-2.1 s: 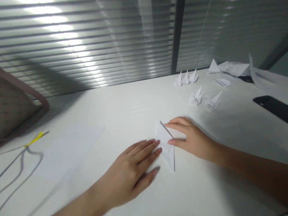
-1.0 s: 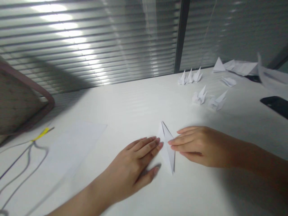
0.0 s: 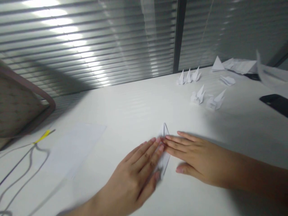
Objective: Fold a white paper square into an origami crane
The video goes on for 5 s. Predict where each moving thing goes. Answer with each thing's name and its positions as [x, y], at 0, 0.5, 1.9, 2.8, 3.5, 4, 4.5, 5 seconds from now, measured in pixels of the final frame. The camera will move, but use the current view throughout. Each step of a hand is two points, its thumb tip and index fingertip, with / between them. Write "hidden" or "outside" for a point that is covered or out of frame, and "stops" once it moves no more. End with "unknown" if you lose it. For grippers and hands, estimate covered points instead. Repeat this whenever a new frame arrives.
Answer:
left hand: [155, 173]/[164, 149] [153, 212]/[173, 173] [155, 173]/[165, 162] [154, 160]/[156, 166] [156, 158]/[155, 164] [157, 157]/[153, 165] [156, 157]/[152, 165] [155, 158]/[150, 164]
right hand: [177, 169]/[162, 149] [182, 166]/[162, 148] [168, 151]/[169, 155] [168, 151]/[172, 156] [170, 151]/[175, 155] [169, 151]/[172, 154] [169, 149]/[172, 152] [168, 149]/[171, 151]

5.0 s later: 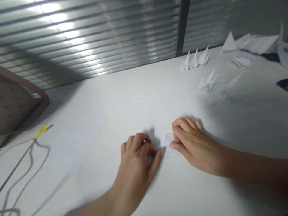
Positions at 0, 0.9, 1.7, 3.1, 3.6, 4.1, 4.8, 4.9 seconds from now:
partly folded white origami paper: [167, 147] [171, 142] [168, 152] [170, 157] [173, 151] [169, 152] stops
left hand: [160, 150]/[155, 157] [186, 190]/[180, 156] [161, 215]/[177, 168] [164, 180]/[175, 163] [164, 182]/[176, 165] [166, 183]/[176, 165] [166, 186]/[173, 171] [166, 186]/[173, 171]
right hand: [174, 141]/[176, 142] [178, 141]/[175, 146] [179, 141]/[173, 143] [186, 151]/[180, 153] [184, 138]/[183, 143] [184, 148]/[179, 152] [187, 148]/[174, 145] [187, 150]/[175, 148]

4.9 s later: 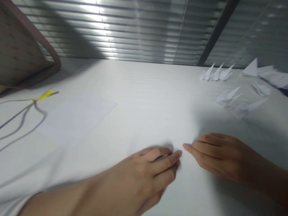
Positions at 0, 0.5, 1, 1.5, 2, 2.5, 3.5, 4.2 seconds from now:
partly folded white origami paper: [177, 154] [177, 154] [178, 155] [176, 160] [172, 154] [169, 154] [166, 155] [165, 153]
left hand: [170, 190]/[177, 176] [168, 193]/[178, 177] [169, 187]/[178, 174] [154, 193]/[182, 171] [165, 186]/[174, 162] [158, 179]/[171, 172] [159, 157]/[163, 163] [158, 155]/[155, 166]
right hand: [198, 157]/[184, 152] [199, 157]/[185, 152] [200, 161]/[183, 152] [195, 158]/[189, 161] [189, 160]/[188, 158] [177, 165]/[176, 165] [175, 156]/[175, 162] [177, 153]/[179, 159]

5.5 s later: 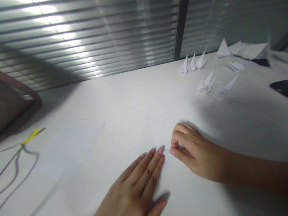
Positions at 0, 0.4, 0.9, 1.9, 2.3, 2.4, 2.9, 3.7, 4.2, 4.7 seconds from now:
left hand: [162, 193]/[167, 163] [162, 193]/[169, 162] [158, 185]/[170, 161] [165, 190]/[175, 157] [166, 192]/[175, 157] [165, 192]/[174, 156] [167, 196]/[174, 158] [166, 194]/[172, 159] [167, 194]/[172, 158] [172, 195]/[177, 155]
right hand: [173, 148]/[177, 153] [175, 146]/[179, 153] [175, 144]/[178, 150] [180, 142]/[182, 147] [179, 142]/[181, 148] [179, 141]/[182, 149] [181, 140]/[182, 147] [182, 142]/[184, 148] [178, 143]/[183, 147] [177, 142]/[182, 147]

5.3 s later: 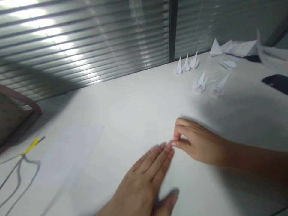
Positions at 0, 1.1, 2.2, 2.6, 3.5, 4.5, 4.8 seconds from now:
partly folded white origami paper: [165, 147] [164, 148] [164, 148] [164, 148] [163, 148] [160, 153] [156, 155]
left hand: [171, 192]/[176, 155] [173, 196]/[175, 155] [172, 197]/[174, 155] [172, 197]/[173, 155] [172, 195]/[174, 155] [168, 193]/[171, 161] unknown
right hand: [173, 141]/[179, 145] [176, 144]/[179, 144] [177, 138]/[182, 142] [177, 139]/[181, 141] [175, 140]/[178, 141] [171, 144]/[174, 141] [170, 144]/[174, 140]

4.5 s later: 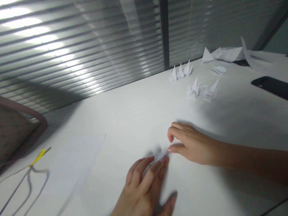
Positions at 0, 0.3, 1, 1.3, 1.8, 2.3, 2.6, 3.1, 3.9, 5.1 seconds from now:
partly folded white origami paper: [160, 158] [157, 160] [158, 158] [161, 164] [159, 166] [150, 161] [151, 147] [158, 152] [162, 151] [159, 153]
right hand: [171, 148]/[173, 145] [170, 149]/[173, 144] [166, 149]/[170, 145] [169, 173]/[159, 161] [170, 160]/[164, 162] [163, 159]/[166, 161] [160, 155]/[164, 158] [173, 158]/[166, 159] [172, 162]/[171, 166] [167, 149]/[169, 152]

